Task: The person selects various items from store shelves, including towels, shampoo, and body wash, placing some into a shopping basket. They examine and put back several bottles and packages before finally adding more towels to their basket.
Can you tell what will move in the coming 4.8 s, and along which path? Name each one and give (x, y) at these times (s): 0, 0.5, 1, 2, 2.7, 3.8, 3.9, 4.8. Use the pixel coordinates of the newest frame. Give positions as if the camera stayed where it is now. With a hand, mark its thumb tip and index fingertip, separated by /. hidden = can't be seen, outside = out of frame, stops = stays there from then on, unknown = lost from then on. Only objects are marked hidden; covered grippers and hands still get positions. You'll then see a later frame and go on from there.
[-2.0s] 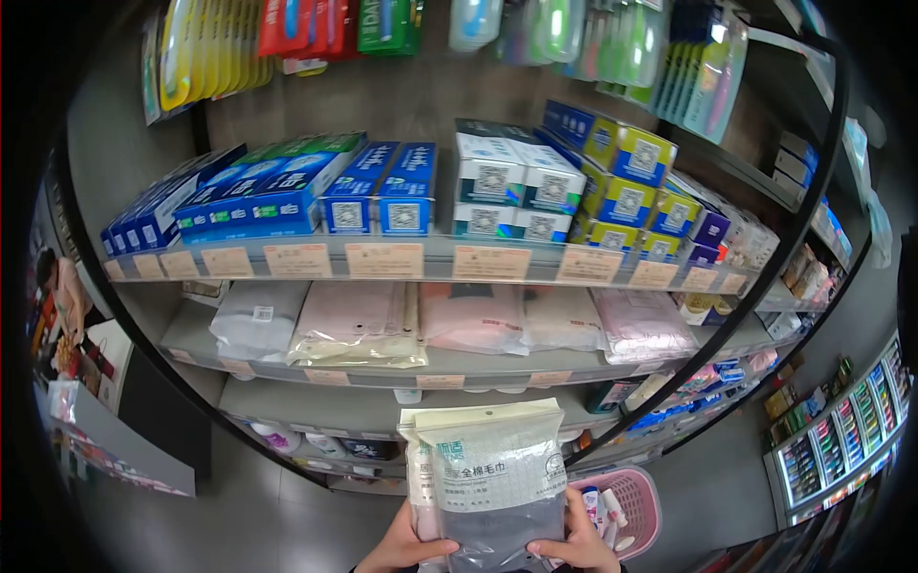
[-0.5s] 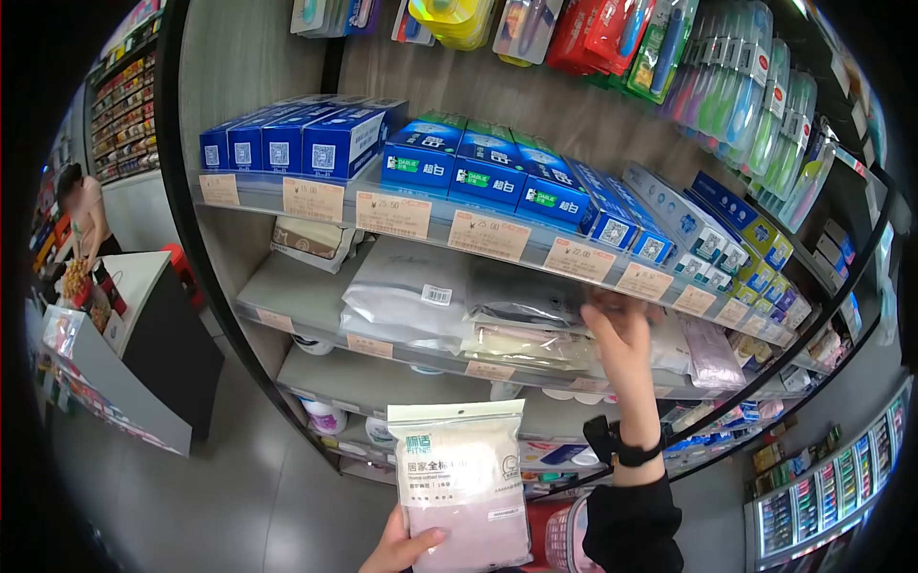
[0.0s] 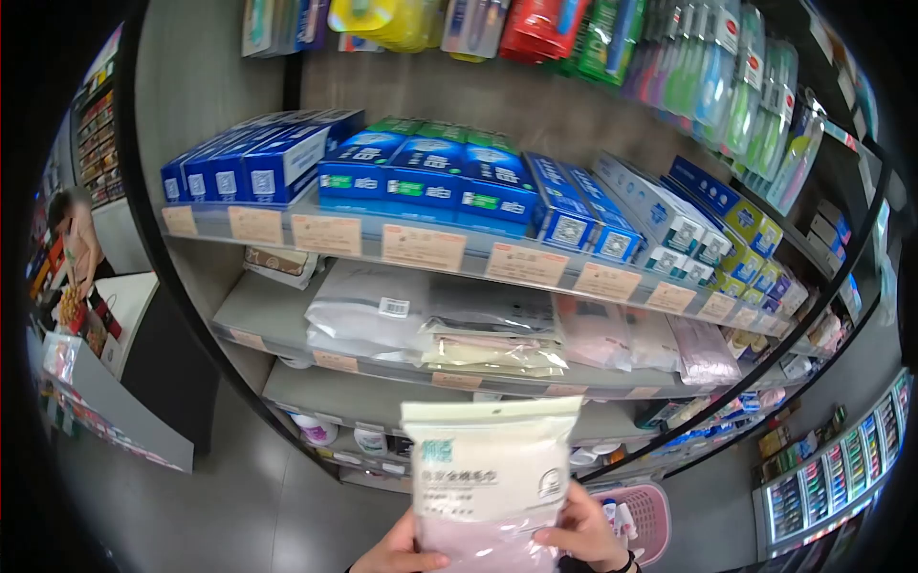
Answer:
pink towel in cream-topped pack: (488, 490) (519, 399) (458, 316) (511, 292) (503, 302) stops
white shampoo bottle with blue cap: (613, 519) (613, 519) (613, 519) (613, 519) (616, 515) (568, 516) stops
left hand: (447, 550)/(454, 501) (484, 458)/(459, 389) (474, 350)/(435, 286) (556, 338)/(562, 302) (575, 469)/(568, 468) (575, 521)/(568, 516) (571, 521)/(567, 519) (563, 515)/(568, 513)
right hand: (532, 535)/(536, 480) (629, 519)/(635, 461) (672, 520)/(674, 503) (649, 541)/(654, 538) (602, 541)/(627, 527) (597, 522)/(616, 518) (595, 527)/(613, 520) (612, 528)/(610, 513)

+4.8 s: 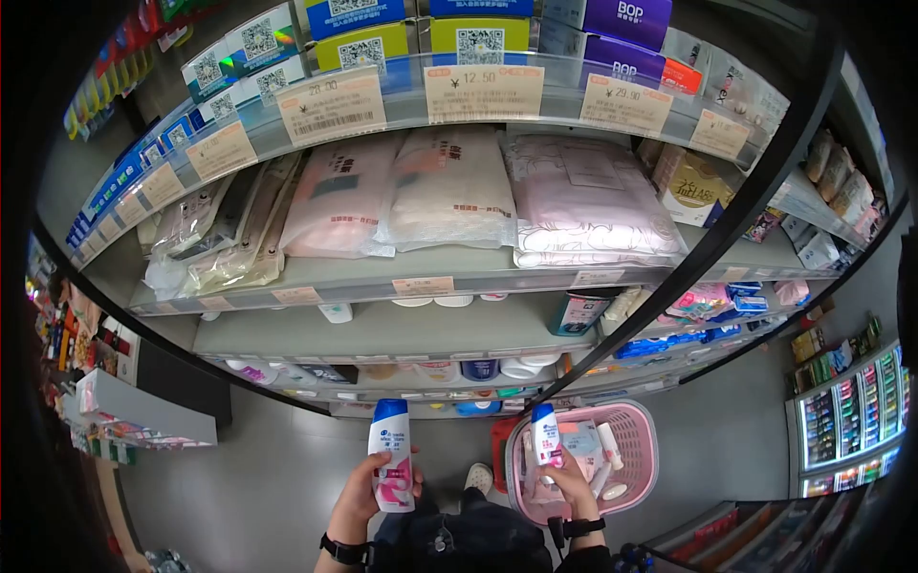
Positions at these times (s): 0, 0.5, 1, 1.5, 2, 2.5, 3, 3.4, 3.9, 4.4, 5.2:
white shampoo bottle with blue cap: (392, 456) (315, 445) (245, 428) (250, 426) (255, 421) (267, 420) (293, 401) (330, 382) (489, 321) (492, 309) (492, 309)
white shampoo bottle with blue cap: (546, 440) (485, 406) (440, 370) (488, 340) (488, 317) (487, 313) (493, 298) stops
left hand: (385, 456)/(414, 452) (306, 445)/(337, 442) (235, 425)/(261, 423) (239, 423)/(265, 424) (244, 418)/(270, 418) (257, 419)/(284, 417) (286, 409)/(309, 396) (325, 404)/(342, 382) (287, 417)/(306, 406) (254, 428)/(270, 419) (330, 506)/(332, 509)
right hand: (538, 471)/(543, 448) (456, 454)/(477, 418) (412, 393)/(430, 372) (452, 333)/(476, 327) (470, 302)/(489, 282) (472, 301)/(502, 281) (354, 385)/(377, 353) (315, 422)/(334, 378) (447, 327)/(491, 317) (451, 350)/(486, 330) (481, 512)/(489, 507)

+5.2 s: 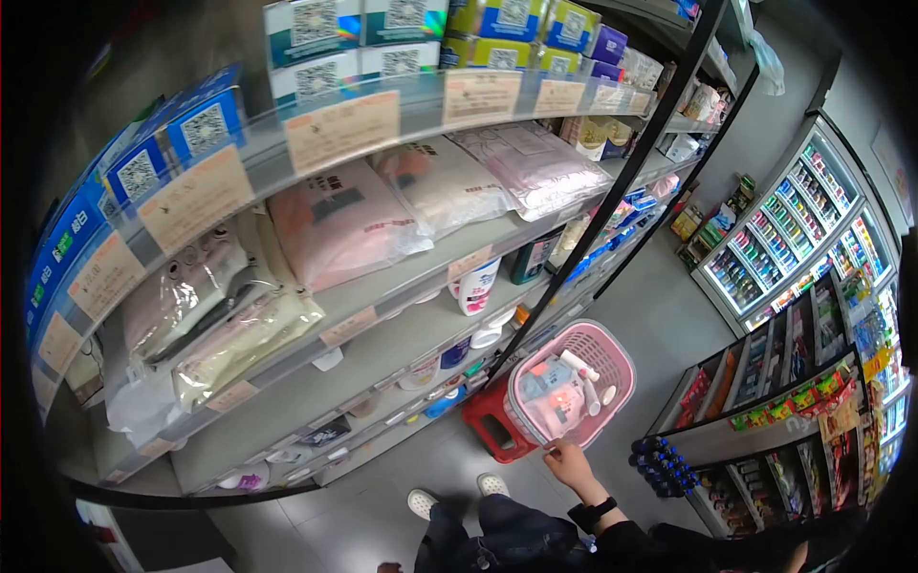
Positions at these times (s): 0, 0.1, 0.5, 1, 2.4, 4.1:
left hand: (397, 562)/(400, 564) (408, 571)/(408, 568) (477, 558)/(470, 560) (517, 537)/(505, 537) (574, 497)/(566, 496) (554, 398)/(543, 397)
right hand: (547, 456)/(548, 449) (553, 456)/(554, 448) (614, 463)/(613, 458) (615, 503)/(609, 501) (656, 455)/(655, 461) (658, 453)/(657, 457)

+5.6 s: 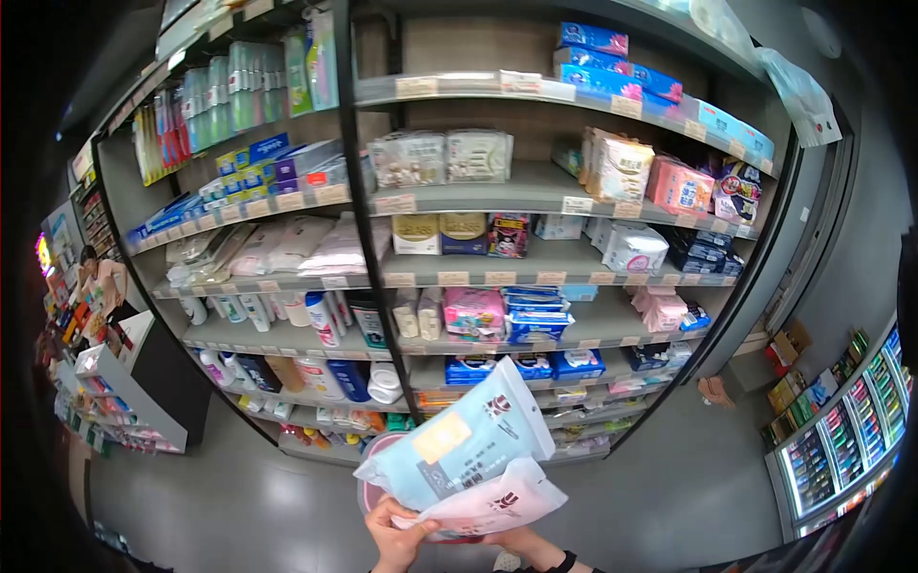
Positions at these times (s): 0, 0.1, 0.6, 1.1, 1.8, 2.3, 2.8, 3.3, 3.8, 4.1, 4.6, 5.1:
light blue soft pouch: (456, 441) (436, 443) (357, 496) (269, 477) (191, 412) (201, 373) (216, 372) (211, 368) (216, 364) (216, 363) (214, 372) (218, 375)
pink soft pouch with orange label: (488, 506) (468, 502) (357, 529) (260, 486) (254, 394) (240, 380) (234, 394) (232, 366) (245, 346) (240, 281) (233, 249) (229, 252)
left hand: (435, 521)/(410, 518) (410, 533)/(378, 521) (265, 521)/(281, 517) (226, 520)/(228, 496) (166, 415)/(166, 406) (163, 371)/(171, 359) (172, 364)/(182, 352) (171, 359)/(182, 350) (174, 357)/(185, 346) (173, 356)/(184, 344) (172, 364)/(182, 350) (175, 366)/(185, 352)
right hand: (479, 542)/(472, 507) (464, 533)/(461, 499) (324, 523)/(321, 498) (253, 505)/(253, 489) (256, 383)/(265, 379) (235, 382)/(249, 379) (222, 401)/(241, 397) (211, 381)/(244, 370) (228, 362)/(256, 349) (225, 293)/(252, 276) (236, 237)/(240, 231) (229, 267)/(226, 258)

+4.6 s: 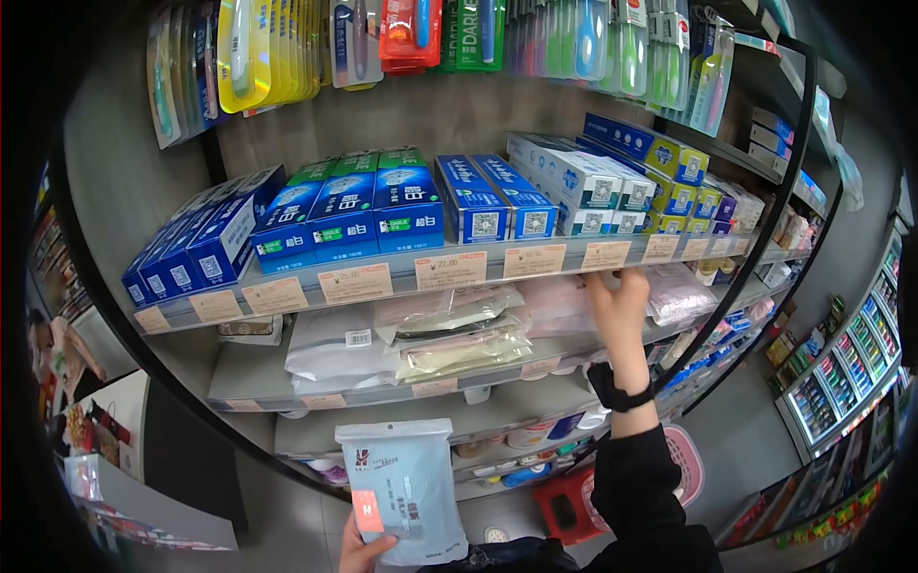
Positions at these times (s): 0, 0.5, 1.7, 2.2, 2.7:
light blue soft pouch: (402, 491) (414, 492) (478, 477) (619, 417) (531, 438)
left hand: (395, 541)/(377, 500) (405, 539)/(388, 500) (453, 495)/(462, 483) (448, 505)/(456, 503) (424, 518)/(429, 517)
right hand: (585, 277)/(592, 268) (560, 332)/(560, 317) (520, 508)/(499, 488) (659, 444)/(670, 411) (597, 444)/(596, 410)

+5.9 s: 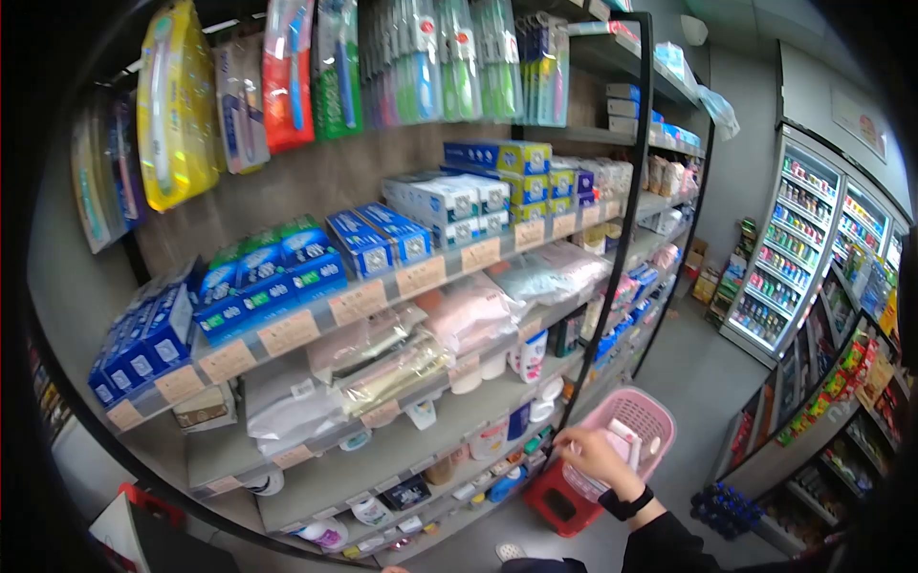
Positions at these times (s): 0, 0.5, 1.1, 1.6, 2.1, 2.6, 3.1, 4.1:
left hand: outside (453, 558)/(451, 554) (548, 530)/(545, 530) (573, 540)/(570, 541) (602, 545)/(600, 545) (639, 486)/(639, 486) (653, 445)/(649, 444) (619, 449)/(613, 454)
right hand: (564, 468)/(559, 460) (582, 533)/(578, 526) (627, 482)/(620, 478) (637, 491)/(630, 487) (659, 506)/(652, 503) (709, 449)/(703, 447) (727, 421)/(723, 419) (740, 430)/(740, 429)

